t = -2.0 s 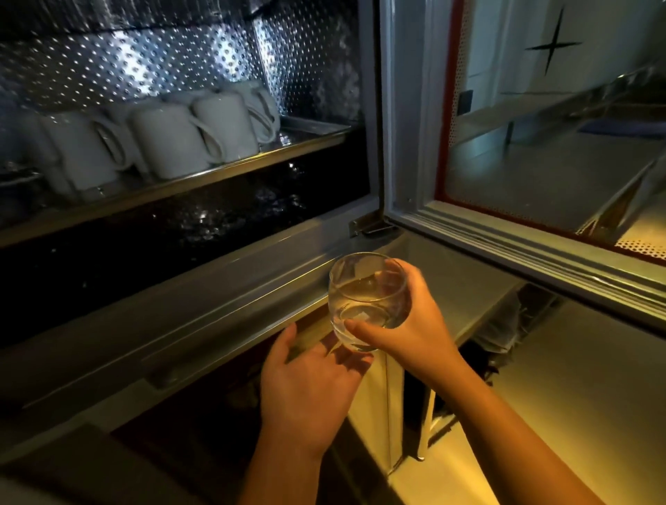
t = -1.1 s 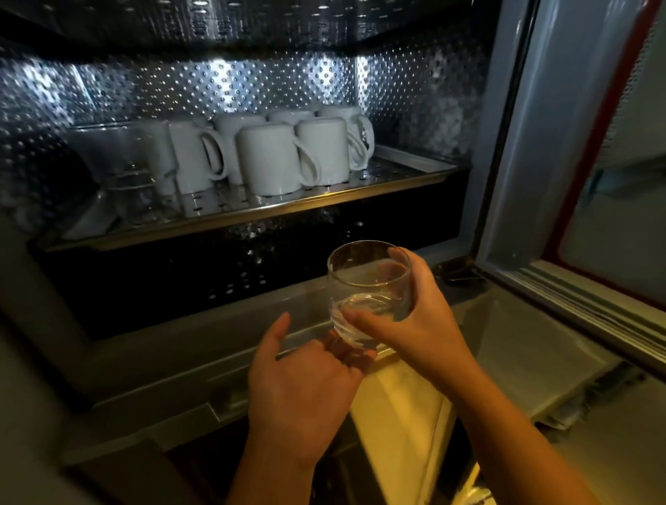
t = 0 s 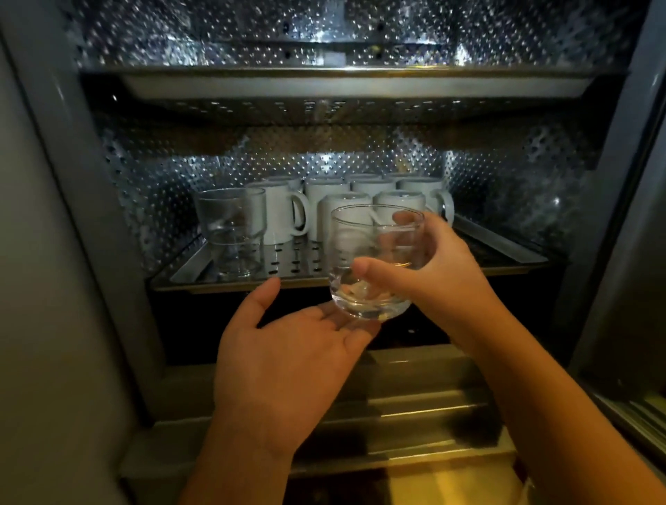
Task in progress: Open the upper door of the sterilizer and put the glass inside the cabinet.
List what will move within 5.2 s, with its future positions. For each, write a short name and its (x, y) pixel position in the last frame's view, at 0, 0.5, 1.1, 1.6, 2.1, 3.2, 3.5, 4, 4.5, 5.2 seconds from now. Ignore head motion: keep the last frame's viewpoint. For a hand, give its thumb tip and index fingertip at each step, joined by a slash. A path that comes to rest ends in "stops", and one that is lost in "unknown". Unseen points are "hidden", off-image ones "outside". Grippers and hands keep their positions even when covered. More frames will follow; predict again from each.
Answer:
short rounded clear glass: (376, 261) (322, 237) (301, 226) (296, 230) (296, 234) (288, 237) stops
left hand: (290, 267)/(371, 297) (243, 254)/(317, 276) (217, 255)/(285, 273) (214, 259)/(283, 273) (212, 266)/(282, 271) (267, 241)/(271, 214) (322, 294)/(319, 265) (376, 346)/(365, 284) (372, 476)/(356, 380) outside
right hand: (359, 273)/(383, 209) (292, 230)/(334, 193) (274, 212)/(317, 186) (265, 222)/(311, 193) (263, 233)/(311, 204) (290, 256)/(313, 219) (336, 316)/(351, 261) (368, 362)/(372, 287) (377, 499)/(385, 389) outside

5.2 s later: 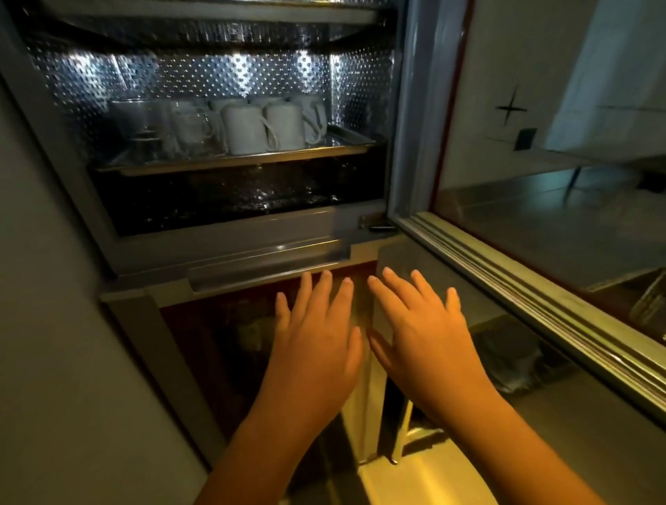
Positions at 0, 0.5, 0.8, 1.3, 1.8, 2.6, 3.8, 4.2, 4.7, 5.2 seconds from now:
sterilizer door with red-trimmed glass panel: (562, 146) (562, 146) (562, 146) (562, 146) (562, 146) (562, 146) (514, 221) (354, 205) (317, 166) (287, 131)
left hand: (358, 310)/(347, 255) (477, 396)/(450, 325) (514, 437)/(507, 355) outside outside outside outside/(339, 373) outside/(165, 404) outside outside
right hand: (358, 322)/(366, 259) (455, 414)/(456, 332) (500, 442)/(500, 362) outside outside outside outside outside outside/(63, 454) (48, 469)/(34, 357)

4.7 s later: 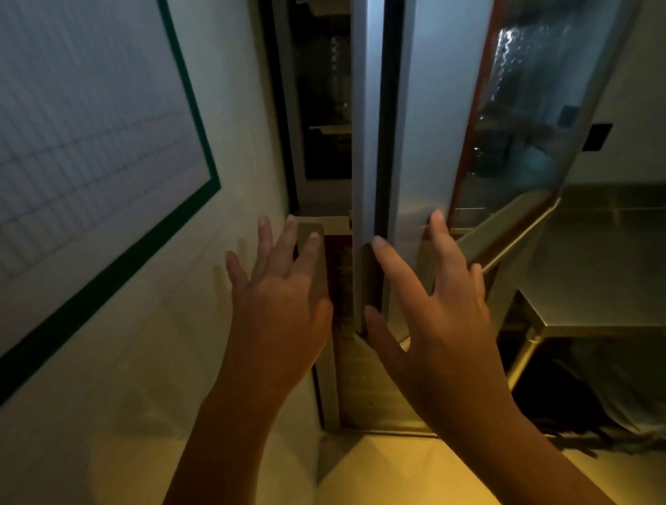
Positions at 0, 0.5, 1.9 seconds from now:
sterilizer door with red-trimmed glass panel: (489, 130) (454, 98) (395, 92)
left hand: (319, 283)/(307, 237) (291, 253)/(268, 217) (310, 197)/(286, 181)
right hand: (367, 299)/(384, 234) (325, 271)/(331, 212) (315, 220)/(314, 177)

